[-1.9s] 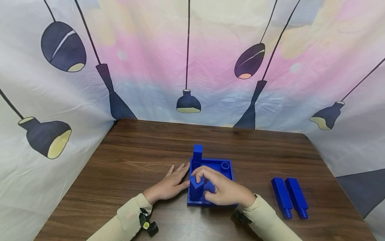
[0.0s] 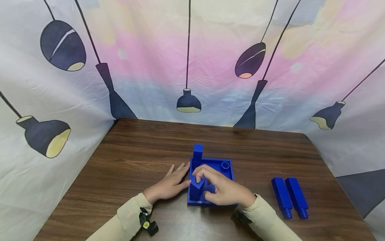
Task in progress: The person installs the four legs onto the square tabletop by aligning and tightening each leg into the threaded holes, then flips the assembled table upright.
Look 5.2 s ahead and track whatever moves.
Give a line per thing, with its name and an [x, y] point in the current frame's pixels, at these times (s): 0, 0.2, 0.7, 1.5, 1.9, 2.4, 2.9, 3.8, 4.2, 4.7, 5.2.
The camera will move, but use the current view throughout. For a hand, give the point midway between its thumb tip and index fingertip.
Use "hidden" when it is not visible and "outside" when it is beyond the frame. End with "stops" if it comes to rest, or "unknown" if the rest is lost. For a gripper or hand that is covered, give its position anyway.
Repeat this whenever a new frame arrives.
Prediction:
right hand: [198, 189] [198, 189] [198, 189] [197, 190] [197, 190] [196, 189] [196, 189] [189, 188] [191, 189] [200, 184] [217, 180]

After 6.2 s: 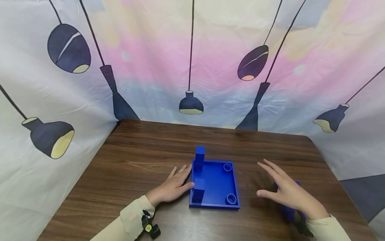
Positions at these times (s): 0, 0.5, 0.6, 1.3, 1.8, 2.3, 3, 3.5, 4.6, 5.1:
blue square table leg: [285, 204] [285, 204] [285, 204] [284, 201] [283, 201] [280, 198] [274, 188] [271, 182] [265, 173] [257, 167]
right hand: [253, 178] [263, 182] [264, 182] [268, 191] [271, 192] [267, 188] [262, 176] [260, 171] [257, 166] [248, 159]

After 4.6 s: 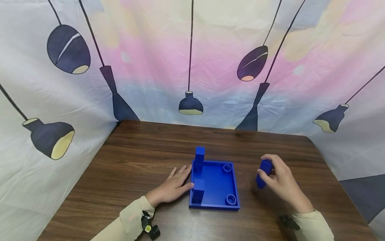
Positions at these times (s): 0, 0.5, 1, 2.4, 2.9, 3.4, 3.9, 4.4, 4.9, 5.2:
blue square table leg: [264, 173] [256, 167] [250, 164] [239, 156] [238, 157] [232, 158] stops
right hand: [257, 166] [248, 159] [241, 156] [233, 146] [230, 148] [224, 148] [222, 149] stops

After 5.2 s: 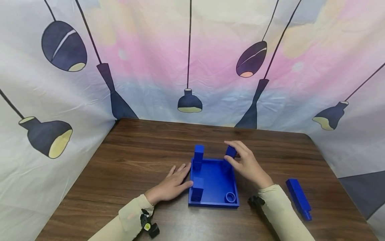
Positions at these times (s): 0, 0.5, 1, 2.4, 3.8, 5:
right hand: [221, 150] [227, 146] [229, 146] [227, 149] [229, 150] [229, 151]

